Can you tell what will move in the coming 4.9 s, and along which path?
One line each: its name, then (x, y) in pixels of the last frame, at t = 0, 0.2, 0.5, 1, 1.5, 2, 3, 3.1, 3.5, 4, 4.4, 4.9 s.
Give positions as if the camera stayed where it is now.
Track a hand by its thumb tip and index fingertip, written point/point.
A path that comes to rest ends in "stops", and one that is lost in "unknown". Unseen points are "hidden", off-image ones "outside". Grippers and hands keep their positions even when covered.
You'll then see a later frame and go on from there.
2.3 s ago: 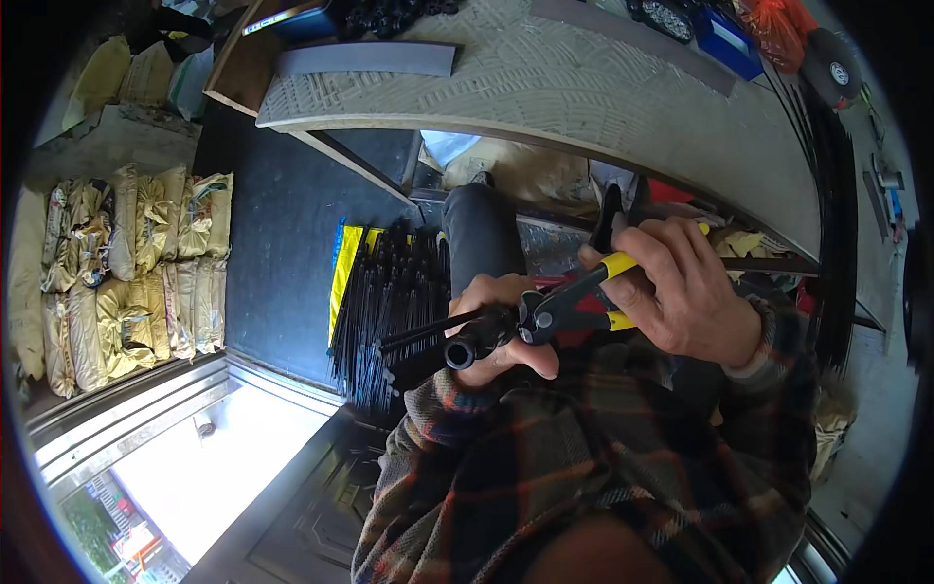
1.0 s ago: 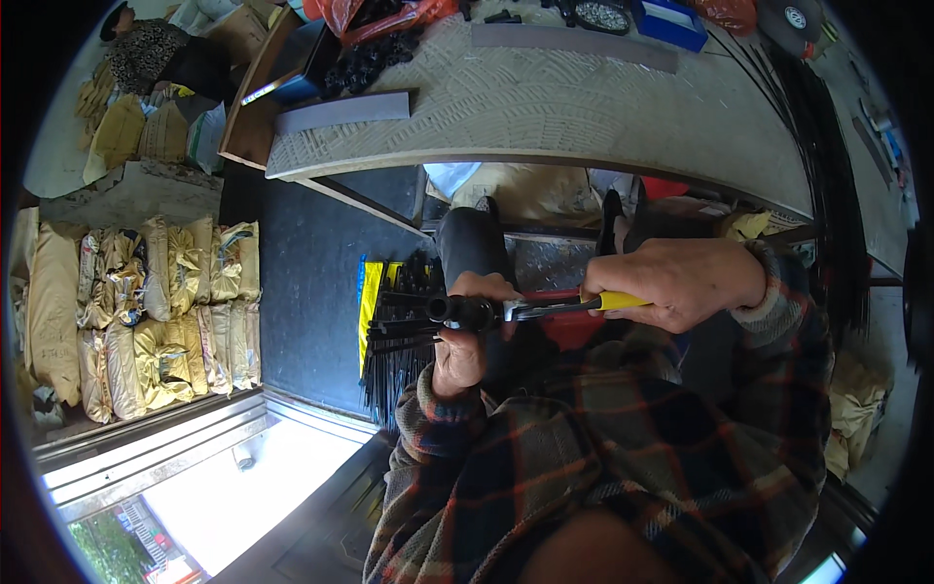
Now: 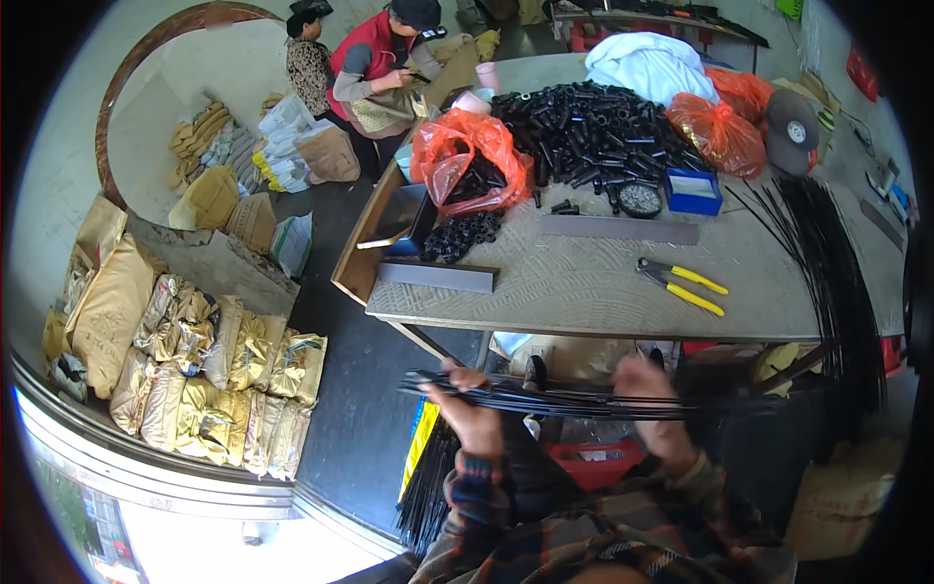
black umbrella rib assembly with runner: (562, 400) (641, 377) (599, 397) (605, 382) (560, 404) (545, 385) (621, 353) (617, 354) (602, 362) (608, 361) (611, 368) (602, 400)
small black plastic notch cap: hidden hidden hidden hidden hidden (502, 243) (629, 330) (624, 328) (609, 328) (605, 333) (603, 348) (584, 398)
left hand: (423, 384)/(453, 365) (570, 392)/(589, 391) (605, 410)/(602, 381) (594, 396)/(580, 383) (567, 421)/(571, 404) (551, 396)/(550, 381) (638, 358)/(627, 339) (635, 359)/(623, 339) (611, 366)/(600, 341) (602, 361)/(591, 334) (610, 370)/(595, 333) (583, 414)/(577, 389)
right hand: (636, 419)/(633, 383) (685, 371)/(674, 368) (580, 421)/(584, 410) (597, 394)/(605, 381) (574, 379)/(573, 371) (505, 250)/(510, 241) (639, 339)/(640, 326) (628, 341)/(636, 327) (613, 358)/(616, 324) (621, 341)/(611, 334) (626, 351)/(619, 345) (591, 424)/(604, 404)

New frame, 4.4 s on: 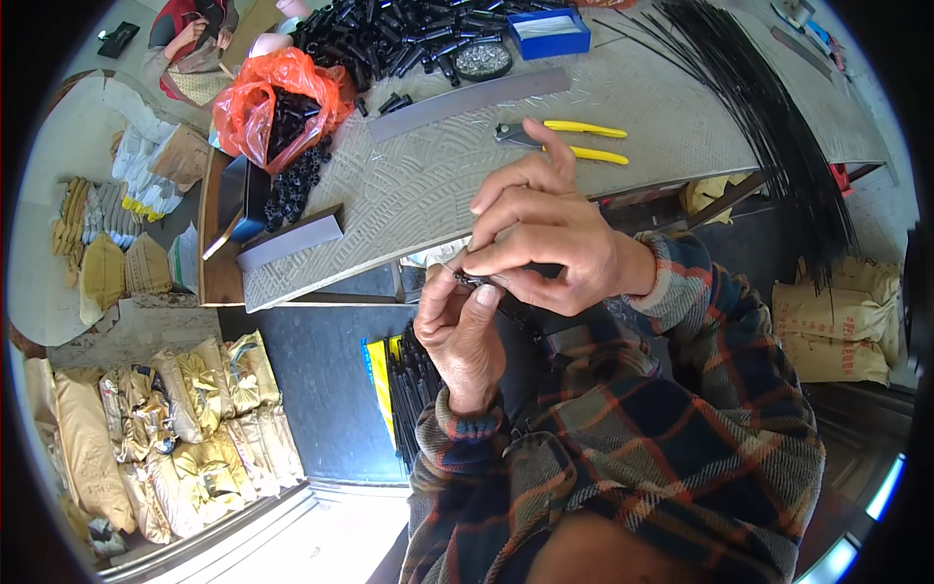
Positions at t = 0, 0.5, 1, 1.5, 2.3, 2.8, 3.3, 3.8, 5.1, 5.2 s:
yellow-handled cutting pliers: (571, 140) (571, 140) (571, 140) (571, 140) (571, 140) (571, 140) (571, 140) (571, 140) (549, 360) (565, 369)
black umbrella rib assembly with runner: (492, 292) (498, 332) (479, 354) (468, 382) (455, 358) (459, 373) (466, 375) (485, 367) (472, 405) (479, 410)
small black plastic notch cap: (470, 274) (474, 338) (462, 360) (463, 390) (439, 356) (435, 383) (447, 382) (468, 371) (468, 406) (475, 414)
left hand: (493, 294)/(454, 256) (479, 360)/(461, 330) (466, 376)/(457, 351) (463, 408)/(459, 383) (455, 358)/(427, 328) (460, 383)/(440, 357) (467, 387)/(444, 355) (510, 382)/(488, 350) (496, 441)/(466, 341) (517, 456)/(474, 343)
right hand: (502, 268)/(482, 272) (496, 364)/(504, 334) (482, 384)/(487, 350) (493, 401)/(481, 374) (459, 359)/(448, 337) (474, 366)/(467, 354) (486, 362)/(475, 350) (500, 357)/(484, 348) (586, 364)/(576, 337) (607, 387)/(587, 355)

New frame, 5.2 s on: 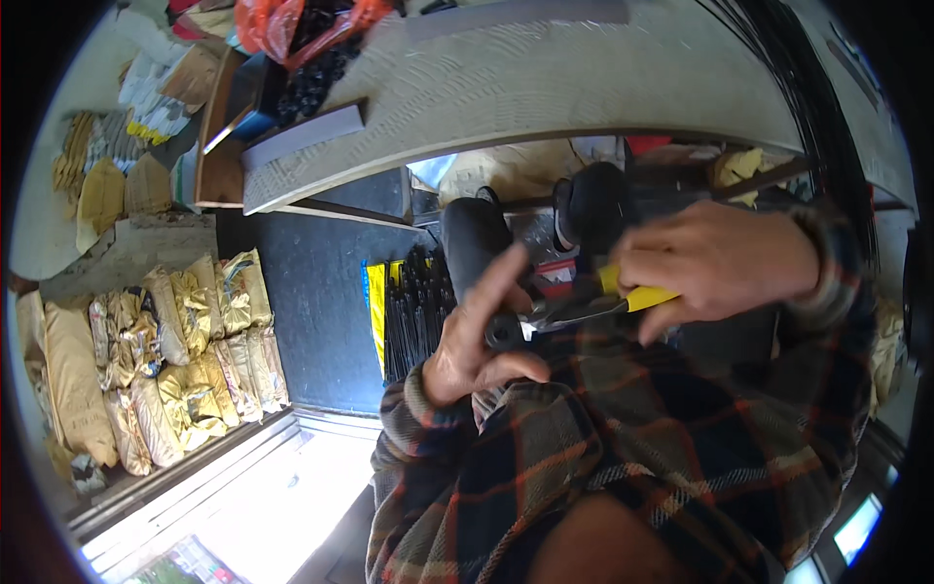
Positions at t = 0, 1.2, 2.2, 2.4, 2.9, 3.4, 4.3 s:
yellow-handled cutting pliers: (606, 296) (637, 287) (596, 232) (590, 238) (574, 241) outside (536, 84)
black umbrella rib assembly with runner: (506, 328) (541, 299) (507, 289) (501, 286) (487, 270) (498, 232) (471, 197)
small black plastic notch cap: (501, 333) (535, 303) (497, 295) (489, 293) (478, 273) (493, 233) (460, 199)
left hand: (544, 389)/(509, 249) (575, 351)/(575, 260) (545, 324)/(511, 235) (538, 317)/(505, 231) (477, 298)/(501, 225) (493, 242)/(512, 201) (426, 212)/(493, 181)
right hand: (649, 325)/(633, 283) (659, 292)/(634, 257) (605, 225)/(594, 204) (609, 239)/(601, 222) (582, 244)/(591, 232) outside (507, 184)/(505, 170)

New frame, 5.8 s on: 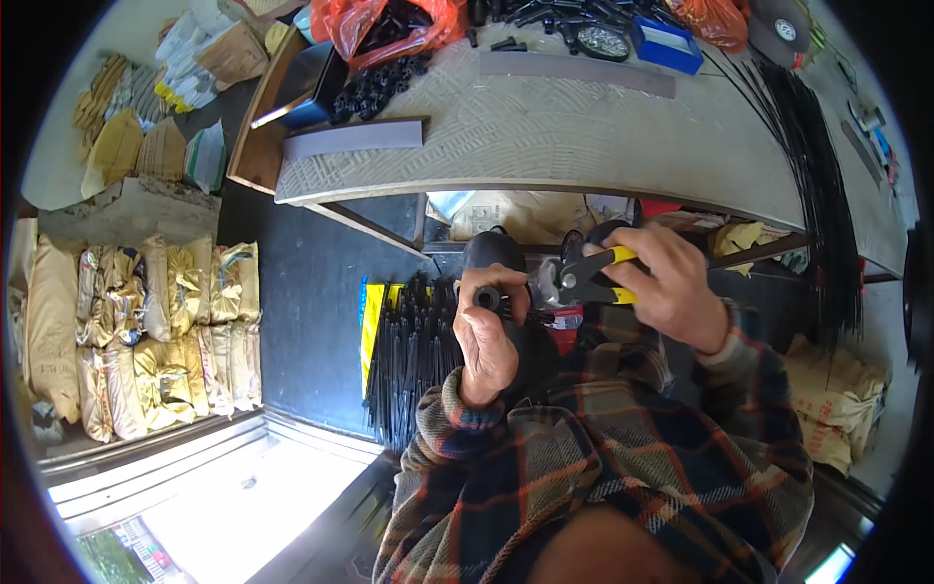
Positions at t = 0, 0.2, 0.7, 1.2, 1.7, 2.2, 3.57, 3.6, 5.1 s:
yellow-handled cutting pliers: (610, 276) (606, 277) (599, 262) (590, 254) (601, 286) (618, 300) (679, 127) stops
black umbrella rib assembly with runner: (496, 301) (515, 299) (507, 294) (499, 295) (522, 296) (530, 301) hidden hidden hidden
small black plastic notch cap: (486, 298) (511, 300) (500, 295) (491, 296) (514, 296) (523, 303) hidden hidden hidden
bunch of loose black umbrella ribs: hidden hidden hidden hidden hidden hidden (825, 173) (830, 174) outside
left hand: (462, 315)/(514, 277) (505, 318)/(528, 278) (492, 313)/(523, 271) (476, 308)/(510, 268) (510, 307)/(540, 267) (529, 313)/(548, 274) (533, 286)/(527, 273) (533, 284)/(528, 273) (682, 240)/(687, 204)
right hand: (620, 278)/(620, 266) (621, 281)/(618, 268) (610, 264)/(616, 252) (607, 251)/(610, 234) (621, 297)/(609, 283) (636, 331)/(612, 311) (820, 178)/(826, 184) (821, 176)/(828, 182) (765, 26)/(769, 22)

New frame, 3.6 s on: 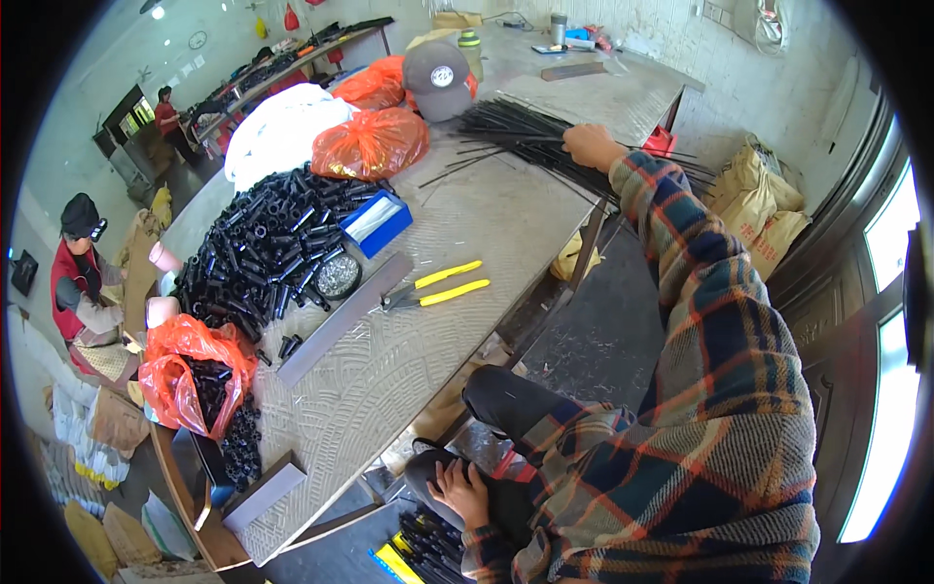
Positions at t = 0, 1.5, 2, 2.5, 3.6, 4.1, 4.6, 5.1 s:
bunch of loose black umbrella ribs: (569, 145) (350, 116) (309, 311) (338, 344) (319, 283) (329, 288) (341, 366) (360, 394)
left hand: (471, 466)/(460, 462) (500, 395)/(481, 367) (301, 288)/(307, 261) (345, 333)/(347, 299) (317, 260)/(334, 247) (324, 268)/(356, 276) (364, 360)/(365, 343) (280, 339)/(278, 305)
right hand: (565, 156)/(574, 151) (417, 130)/(418, 117) (445, 352)/(423, 318) (389, 354)/(397, 363) (386, 295)/(361, 308) (388, 324)/(366, 335) (458, 389)/(443, 409) (424, 433)/(416, 438)

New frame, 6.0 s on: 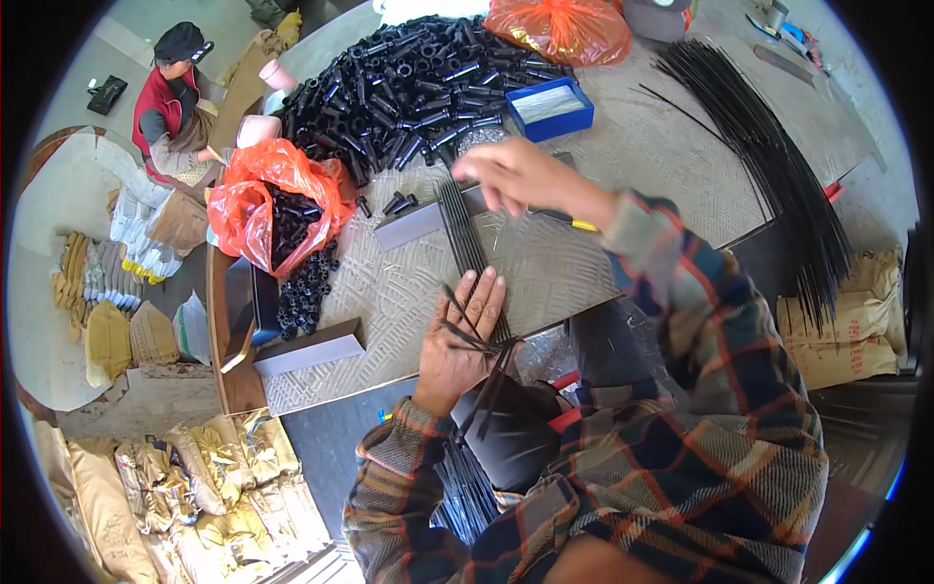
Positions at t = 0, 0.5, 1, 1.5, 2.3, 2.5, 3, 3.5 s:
bunch of loose black umbrella ribs: (483, 299) (475, 318) (483, 320) stops
left hand: (516, 341)/(499, 282) (512, 358)/(484, 290) (507, 355)/(490, 289) (505, 344)/(485, 281) (473, 331)/(475, 282) (474, 332)/(476, 281) (498, 339)/(485, 275) (509, 348)/(490, 282)
right hand: (466, 177)/(461, 185) (425, 78)/(416, 102) (547, 108)/(551, 110) (528, 96)/(533, 96) (477, 181)/(462, 184) (475, 184)/(462, 187) (467, 178)/(457, 181) (458, 179)/(455, 176)

